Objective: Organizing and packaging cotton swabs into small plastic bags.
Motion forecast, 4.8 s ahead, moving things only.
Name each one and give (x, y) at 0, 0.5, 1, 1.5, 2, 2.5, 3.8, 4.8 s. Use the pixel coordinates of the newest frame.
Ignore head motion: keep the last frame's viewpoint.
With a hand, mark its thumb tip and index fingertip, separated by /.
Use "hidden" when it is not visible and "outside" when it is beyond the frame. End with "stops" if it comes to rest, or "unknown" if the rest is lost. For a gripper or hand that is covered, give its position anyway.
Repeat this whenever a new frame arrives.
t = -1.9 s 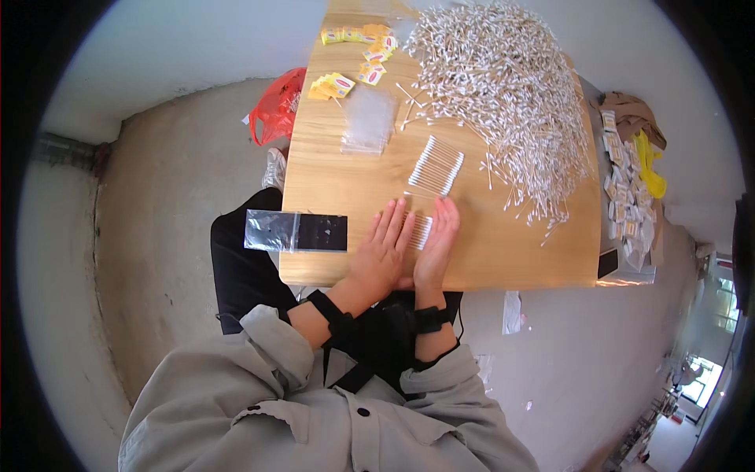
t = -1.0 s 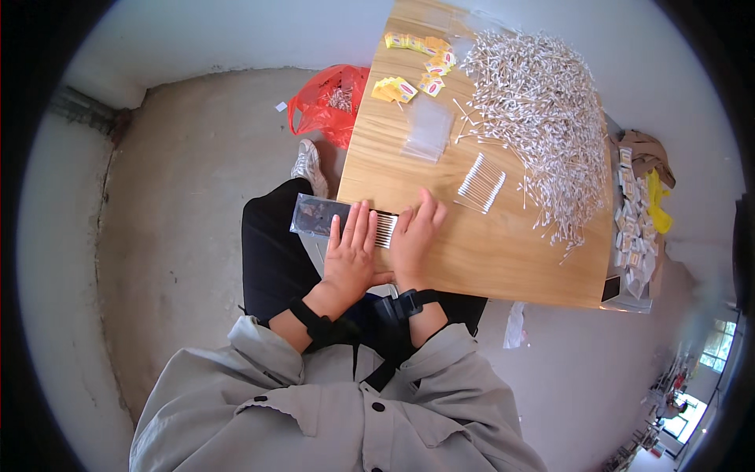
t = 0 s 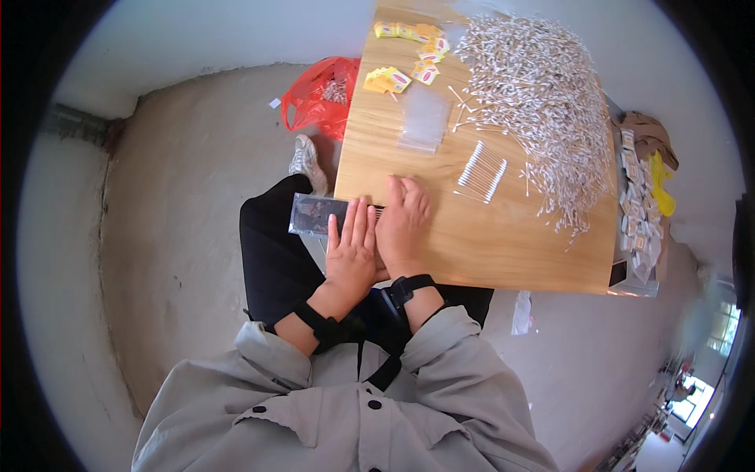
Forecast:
small clear plastic bag: (313, 215) (313, 215) (304, 218) (302, 219) (324, 215) (325, 215) (329, 227) (326, 225)
row of cotton swabs: (373, 219) (373, 225) (365, 225) (360, 219) (335, 220) (330, 217) stops
yellow paper label: (425, 73) (425, 73) (425, 73) (425, 73) (425, 73) (425, 73) (427, 79) (437, 91)
left hand: (391, 263)/(369, 208) (393, 268)/(371, 212) (349, 228)/(338, 220) (347, 224)/(341, 221) (322, 195)/(329, 204) (326, 197)/(334, 209) (300, 201)/(327, 204) (297, 203)/(321, 207)
right hand: (382, 201)/(391, 177) (391, 198)/(394, 173) (393, 198)/(393, 174) (378, 197)/(380, 173) (365, 192)/(365, 171) (377, 200)/(381, 185) (424, 100)/(436, 95) (451, 101)/(452, 93)

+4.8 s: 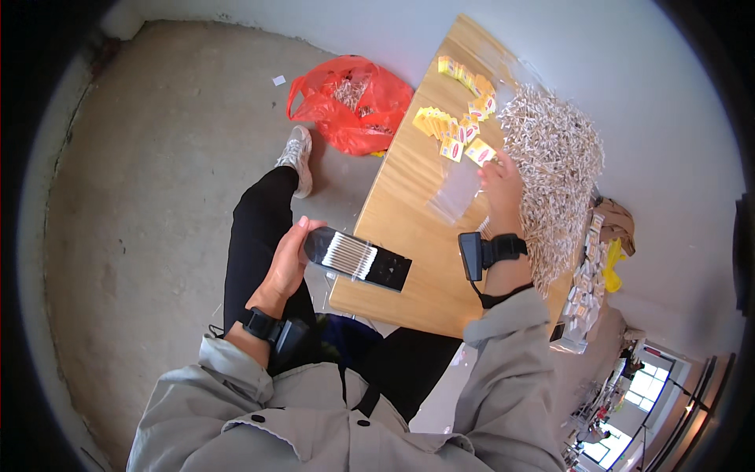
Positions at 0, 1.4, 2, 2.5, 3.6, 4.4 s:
yellow paper label: (480, 152) (376, 260) (357, 256) (351, 255) stops
row of cotton swabs: (482, 243) (482, 243) (482, 243) (482, 243) (480, 240) (469, 258)
left hand: (304, 217)/(326, 226) (325, 216)/(326, 228) (336, 222)/(335, 233) (330, 216)/(332, 229) (467, 273)/(484, 233) (457, 284)/(471, 244)
right hand: (482, 162)/(483, 152) (382, 270)/(395, 254) (364, 262)/(379, 247) (391, 251)/(401, 233) (485, 314)/(482, 304) (499, 296)/(492, 279)

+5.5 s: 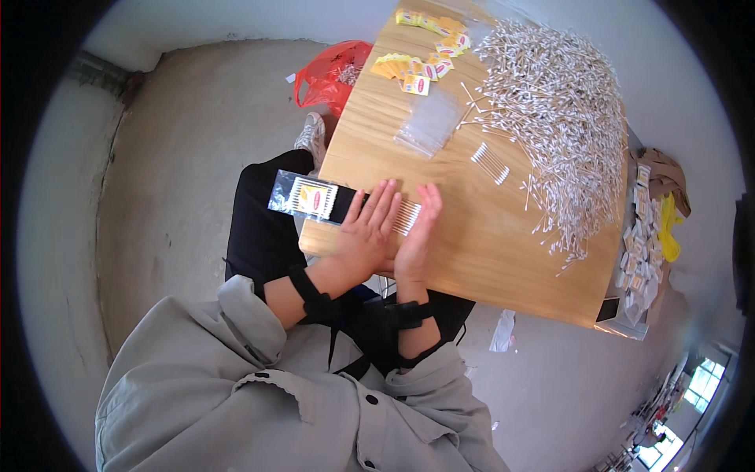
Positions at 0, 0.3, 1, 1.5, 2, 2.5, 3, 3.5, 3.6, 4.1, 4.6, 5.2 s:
small clear plastic bag: (301, 196) (301, 196) (301, 196) (316, 199) (309, 198) stops
row of cotton swabs: (399, 215) (368, 212) (357, 208) (357, 208) (337, 204) (331, 203) hidden hidden hidden hidden hidden hidden
row of cotton swabs: (490, 164) (490, 164) (490, 164) (490, 164) (490, 164) (490, 164) (490, 164) (491, 166) (479, 168) (456, 232) stops
left hand: (400, 251)/(395, 194) (378, 257)/(362, 192) (303, 184)/(277, 155) (308, 173)/(317, 183) (306, 172)/(310, 182) (305, 170)/(311, 181) (291, 168)/(294, 174) (422, 231)/(437, 176) (450, 230)/(466, 175) (448, 271)/(461, 215) unknown
right hand: (434, 210)/(428, 186) (404, 197)/(412, 180) (389, 185)/(393, 162) (384, 184)/(385, 162) (355, 177)/(359, 156) (366, 192)/(369, 174) (409, 196)/(414, 184) (503, 174)/(507, 165) (490, 179)/(494, 170) (524, 205)/(538, 199) (482, 221)/(487, 210) (497, 223)/(501, 223)

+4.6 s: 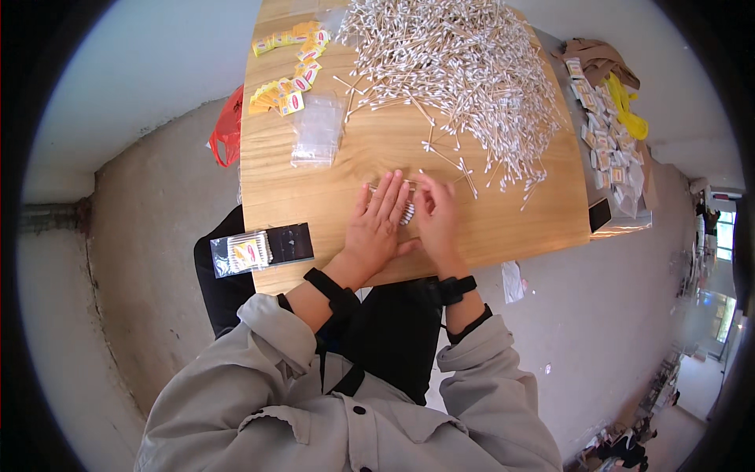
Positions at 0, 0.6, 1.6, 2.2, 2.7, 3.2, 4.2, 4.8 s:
right hand: (415, 194)/(415, 181) (434, 188)/(437, 186) (409, 195)/(404, 189) (416, 216)/(416, 206) (424, 210)/(423, 203) (476, 194)/(487, 185) (404, 183)/(401, 176) (433, 205)/(423, 186)

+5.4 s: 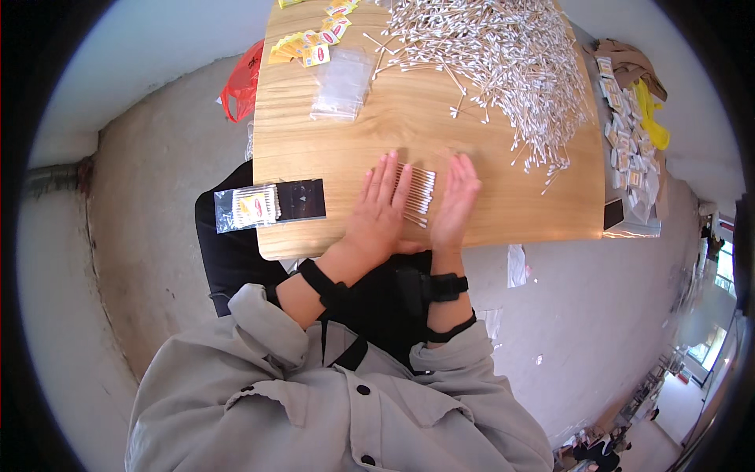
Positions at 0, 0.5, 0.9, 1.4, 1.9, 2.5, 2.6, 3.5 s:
row of cotton swabs: (413, 194) (408, 188) (408, 188) (407, 185) (409, 195) (406, 198) (406, 198) (349, 188)
left hand: (420, 244)/(409, 163) (400, 230)/(368, 159) (403, 236)/(372, 156) (413, 247)/(402, 173) (413, 249)/(402, 177) (417, 246)/(404, 178) (416, 247)/(403, 178) (360, 228)/(340, 174)
right hand: (477, 180)/(463, 154) (470, 195)/(463, 167) (470, 190)/(461, 164) (445, 174)/(449, 164) (427, 168)/(432, 163) (427, 182)/(430, 175) (423, 177)/(427, 170) (367, 176)/(365, 156)

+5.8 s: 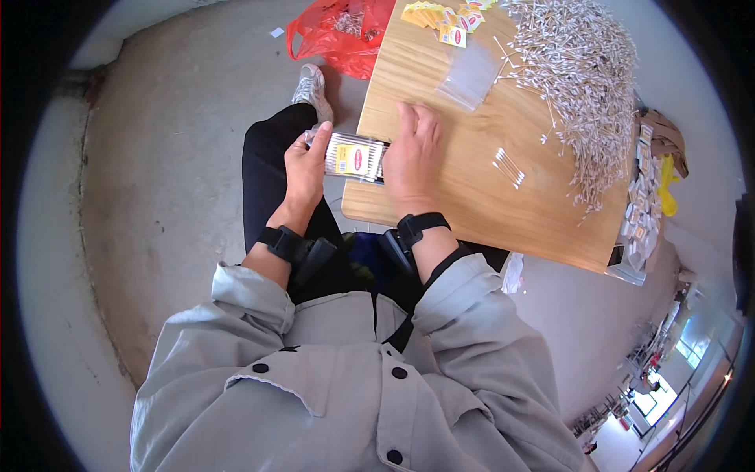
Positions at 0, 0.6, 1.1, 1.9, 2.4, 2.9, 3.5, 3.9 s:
small clear plastic bag: (346, 156) (344, 154) (373, 156) stops
small bunch of cotton swabs: (508, 168) (508, 168) (504, 165) (489, 190) (490, 188) (486, 199) stops
left hand: (325, 126)/(333, 134) (327, 124)/(329, 137) (352, 141)/(334, 110) (481, 226)/(498, 176) (485, 223)/(507, 157) (482, 228)/(501, 171) stops
right hand: (407, 134)/(404, 104) (392, 137)/(392, 115) (513, 179)/(511, 168) (530, 146)/(534, 145) (511, 191)/(514, 182) (528, 189)/(529, 185) (549, 130)/(555, 129) (526, 164)/(530, 157)

